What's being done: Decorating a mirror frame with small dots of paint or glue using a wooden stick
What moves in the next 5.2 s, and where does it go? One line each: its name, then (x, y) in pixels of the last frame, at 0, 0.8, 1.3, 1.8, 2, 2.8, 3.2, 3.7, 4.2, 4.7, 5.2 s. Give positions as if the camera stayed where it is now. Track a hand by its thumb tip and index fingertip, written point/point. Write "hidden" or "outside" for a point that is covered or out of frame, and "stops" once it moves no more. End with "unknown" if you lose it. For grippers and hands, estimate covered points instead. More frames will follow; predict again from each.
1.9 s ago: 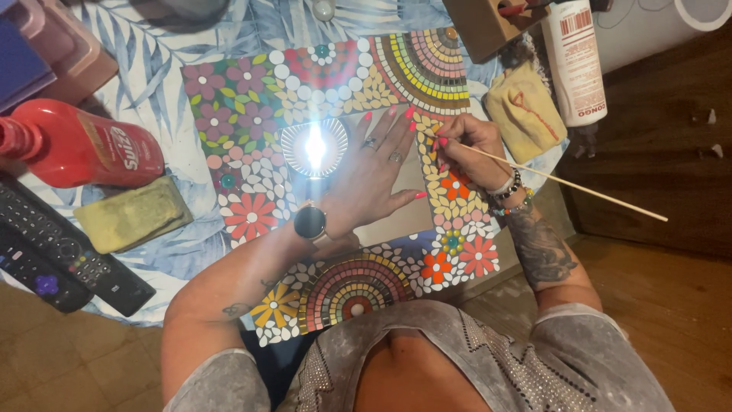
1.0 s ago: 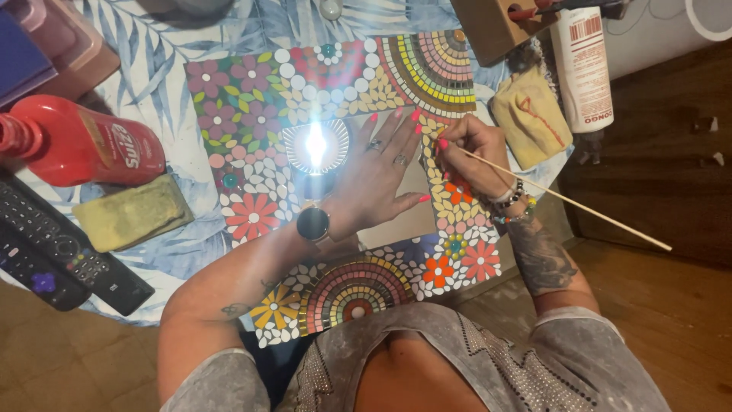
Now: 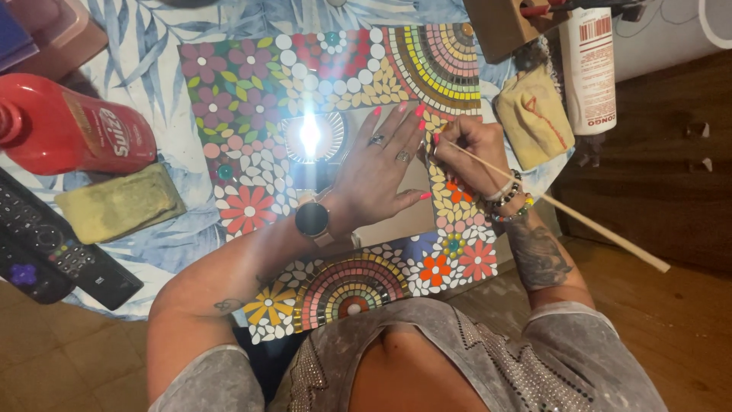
long thin wooden stick: (551, 201) (524, 221) (527, 217) (527, 223) (530, 218) (541, 198) (556, 170) (576, 132) (598, 92) (592, 80) (595, 85)
left hand: (426, 194)/(421, 127) (427, 194)/(422, 128) (427, 195)/(422, 128) (427, 194)/(423, 127) (427, 194)/(424, 127) (426, 176)/(421, 123) (417, 187)/(424, 132) (405, 166)/(419, 122) (430, 168)/(439, 103) stops
right hand: (436, 140)/(445, 150) (435, 140)/(445, 153) (435, 140)/(445, 155) (439, 141)/(449, 154) (436, 141)/(448, 154) (459, 127)/(458, 118) (514, 185)/(524, 200) (514, 177)/(531, 196) (467, 112)/(459, 118) stops

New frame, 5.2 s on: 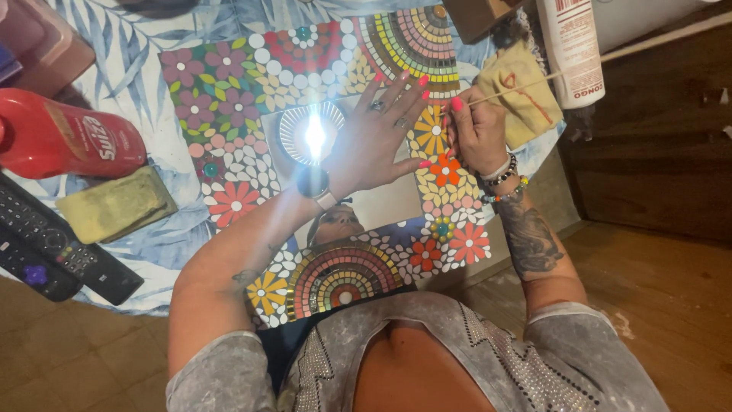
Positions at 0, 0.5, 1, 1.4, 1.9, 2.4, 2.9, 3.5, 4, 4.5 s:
long thin wooden stick: (588, 63) (589, 69) (587, 70) (604, 116) (494, 103) hidden hidden (537, 94) (540, 94) (534, 91)
left hand: (422, 163)/(423, 96) (423, 164)/(424, 96) (423, 164)/(425, 98) (432, 169)/(436, 111) (428, 197)/(434, 145) (398, 250)/(412, 200) (384, 276)/(399, 222) (382, 282)/(392, 228) stops
right hand: (455, 100)/(450, 112) (454, 103)/(449, 113) (455, 103)/(451, 115) (471, 135)/(475, 146) (506, 169)/(515, 180) (506, 170)/(518, 187) (508, 169)/(514, 185) (469, 119)/(467, 126) stops

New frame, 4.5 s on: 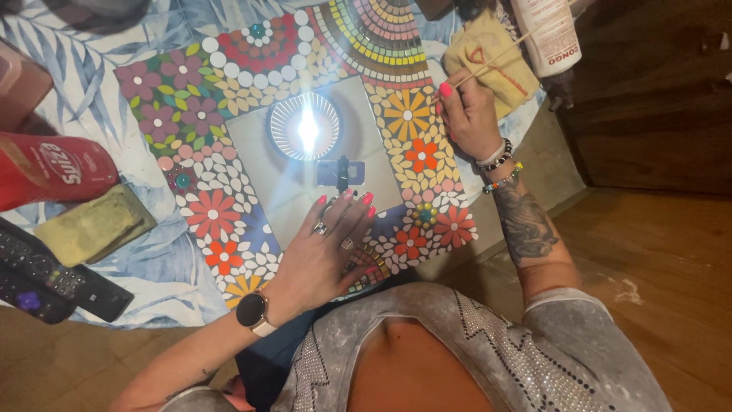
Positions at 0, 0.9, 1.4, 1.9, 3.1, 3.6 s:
long thin wooden stick: (509, 47) (514, 47) (494, 57) (460, 64) (534, 117) hidden
left hand: (368, 267)/(373, 209) (367, 269)/(372, 211) (372, 166)/(359, 105) (404, 147)/(397, 93) (364, 269)/(368, 225) (360, 272)/(362, 230)
right hand: (444, 89)/(443, 96) (444, 89)/(443, 97) (443, 84)/(443, 92) (438, 76)/(437, 90) (440, 157)/(439, 163) (448, 148)/(461, 155)

